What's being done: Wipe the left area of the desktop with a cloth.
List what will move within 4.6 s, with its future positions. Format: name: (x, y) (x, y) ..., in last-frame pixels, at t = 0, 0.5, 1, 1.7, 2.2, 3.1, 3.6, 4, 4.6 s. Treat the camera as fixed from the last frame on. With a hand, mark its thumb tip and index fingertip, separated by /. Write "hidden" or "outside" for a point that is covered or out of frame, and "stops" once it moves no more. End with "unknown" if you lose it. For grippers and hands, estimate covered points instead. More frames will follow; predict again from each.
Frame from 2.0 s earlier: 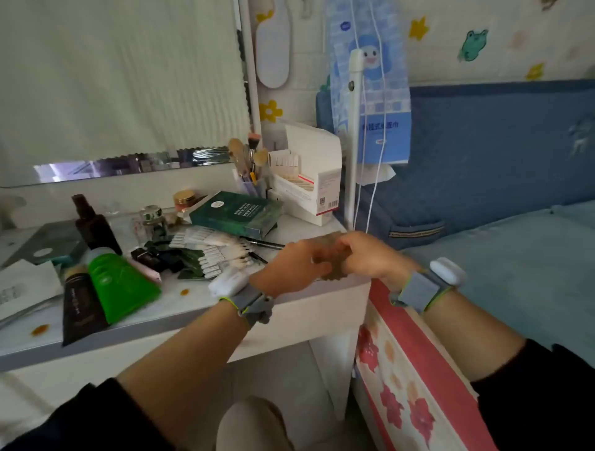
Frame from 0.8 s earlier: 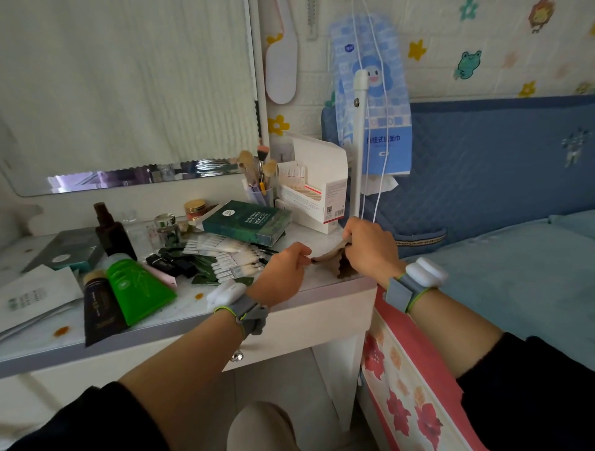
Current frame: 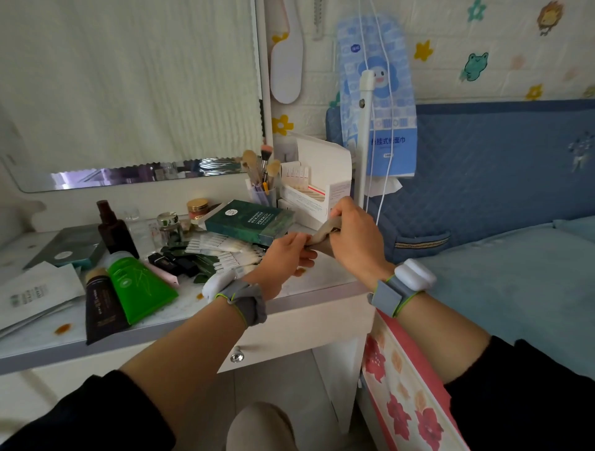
brown cloth: (323, 238) (259, 238) (156, 263) outside outside outside outside outside outside
left hand: (303, 237)/(316, 241) (242, 213)/(244, 210) (134, 211)/(145, 213) outside outside outside outside outside outside
right hand: (336, 221)/(334, 213) (256, 268)/(262, 236) (160, 240)/(181, 226) (9, 270)/(32, 280) outside outside outside outside outside

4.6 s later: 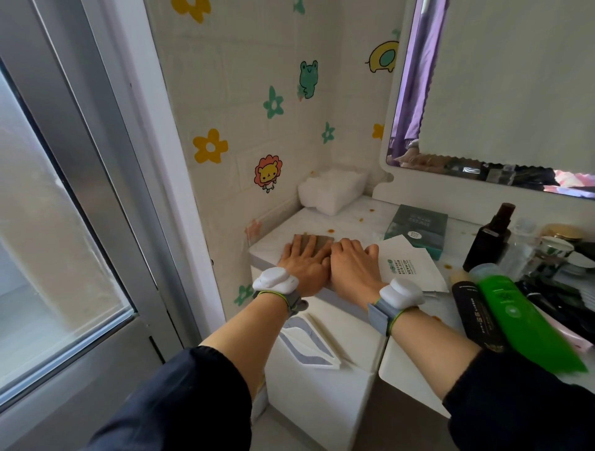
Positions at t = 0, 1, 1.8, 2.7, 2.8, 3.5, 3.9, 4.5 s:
brown cloth: (314, 243) (310, 225) (319, 243) (350, 226) (336, 225) (338, 231) (356, 220) (303, 229)
left hand: (328, 259)/(328, 238) (320, 236)/(317, 219) (329, 261)/(331, 240) (348, 242)/(358, 224) (342, 237)/(343, 221) (342, 249)/(346, 229) (351, 247)/(362, 219) (313, 243)/(309, 226)
right hand: (335, 266)/(332, 250) (351, 242)/(351, 234) (337, 263)/(350, 253) (366, 247)/(366, 243) (367, 249)/(368, 248) (373, 251)/(366, 248) (370, 248)/(364, 242) (369, 248)/(364, 249)

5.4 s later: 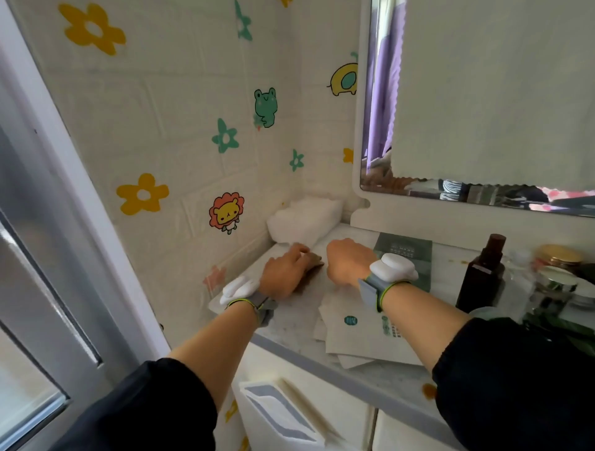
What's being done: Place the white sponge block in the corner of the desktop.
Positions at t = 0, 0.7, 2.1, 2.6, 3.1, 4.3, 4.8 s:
brown cloth: (308, 276) (297, 278) (315, 272) (311, 257) (345, 263) (314, 245) hidden
white sponge block: (305, 220) (310, 220) (372, 193) (400, 210) (406, 224) (386, 211) (385, 196)
left hand: (307, 256)/(308, 254) (282, 212)/(275, 230) (318, 257)/(313, 247) (327, 259)/(317, 243) (347, 263)/(351, 247) (323, 251)/(324, 234) (323, 225)/(319, 213)
right hand: (337, 263)/(337, 261) (307, 239)/(312, 216) (368, 192)/(404, 183) (389, 204)/(405, 175) (395, 211)/(401, 177) (372, 199)/(377, 168) (370, 184)/(371, 158)

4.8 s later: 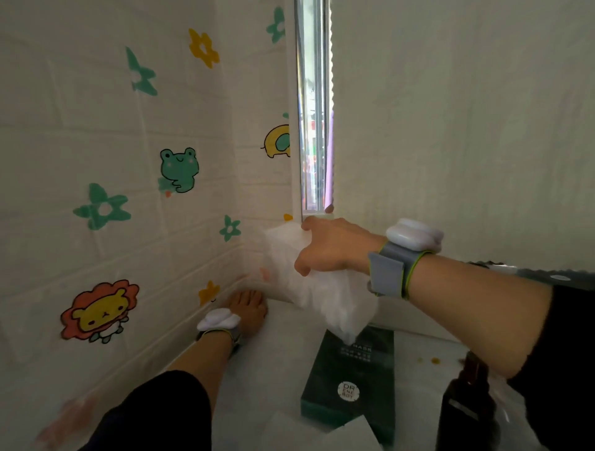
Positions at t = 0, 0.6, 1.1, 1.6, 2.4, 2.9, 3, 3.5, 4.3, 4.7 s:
brown cloth: hidden hidden (249, 354) (237, 406) outside stops
white sponge block: (321, 279) (334, 291) (318, 298) (302, 308) (259, 311) (235, 328) (234, 328) (227, 318) (226, 308) (227, 314)
left hand: (261, 305)/(258, 289) (300, 329)/(297, 310) (260, 363)/(263, 337) (236, 423)/(250, 383) (197, 341)/(221, 360) (185, 323)/(191, 336) (183, 319)/(187, 336) (186, 317)/(178, 337) (197, 335)/(199, 333) (198, 337)/(204, 343)
right hand: (299, 265)/(302, 229) (312, 278)/(316, 234) (296, 292)/(308, 230) (282, 307)/(307, 240) (261, 297)/(315, 301) (236, 323)/(255, 321) (237, 328)/(252, 327) (231, 343)/(247, 322) (222, 350)/(235, 318) (256, 333)/(252, 331)

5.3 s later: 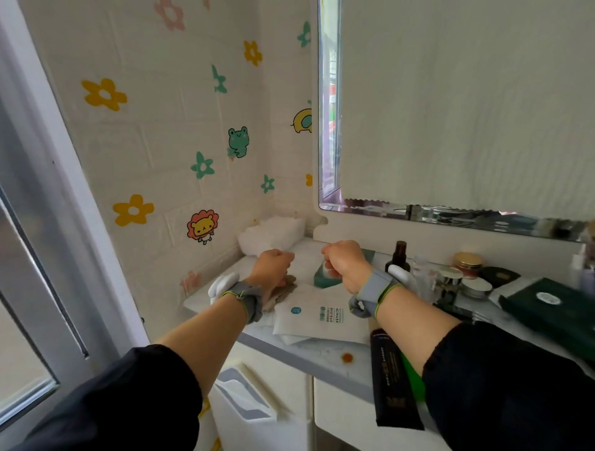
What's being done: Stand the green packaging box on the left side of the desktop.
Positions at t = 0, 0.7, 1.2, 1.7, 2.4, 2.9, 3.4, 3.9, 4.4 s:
brown cloth: (281, 291) (268, 289) (259, 287) (264, 278) (300, 259) (323, 247) (294, 264) (273, 292) (272, 286)
left hand: (291, 253)/(292, 261) (294, 278)/(288, 280) (259, 289)/(255, 288) (273, 286)/(276, 272) unknown
right hand: (328, 256)/(324, 258) (305, 310)/(311, 290) (298, 344)/(300, 298) (286, 327)/(297, 294) (305, 283)/(316, 269) (305, 283)/(321, 266) (307, 278)/(324, 263) (331, 278)/(345, 260) (336, 282)/(356, 263)

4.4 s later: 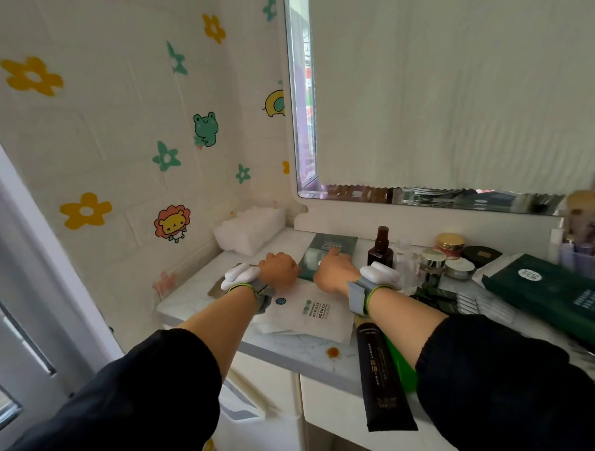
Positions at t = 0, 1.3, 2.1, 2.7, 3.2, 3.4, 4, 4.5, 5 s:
small green packaging box: (326, 255) (295, 213) stops
left hand: (295, 265)/(292, 271) (279, 204)/(274, 189) (281, 203)/(279, 184) (284, 210)/(281, 202) (280, 212)/(291, 211) (293, 220)/(306, 220) (382, 235)/(397, 240) (479, 256)/(494, 262) (509, 268)/(522, 268)
right hand: (319, 273)/(340, 251) (303, 218)/(312, 188) (298, 212)/(299, 194) (310, 210)/(316, 206) (315, 228)/(312, 228) (331, 235)/(332, 232) (435, 262)/(450, 265) (541, 275)/(536, 269) (551, 297)/(579, 264)

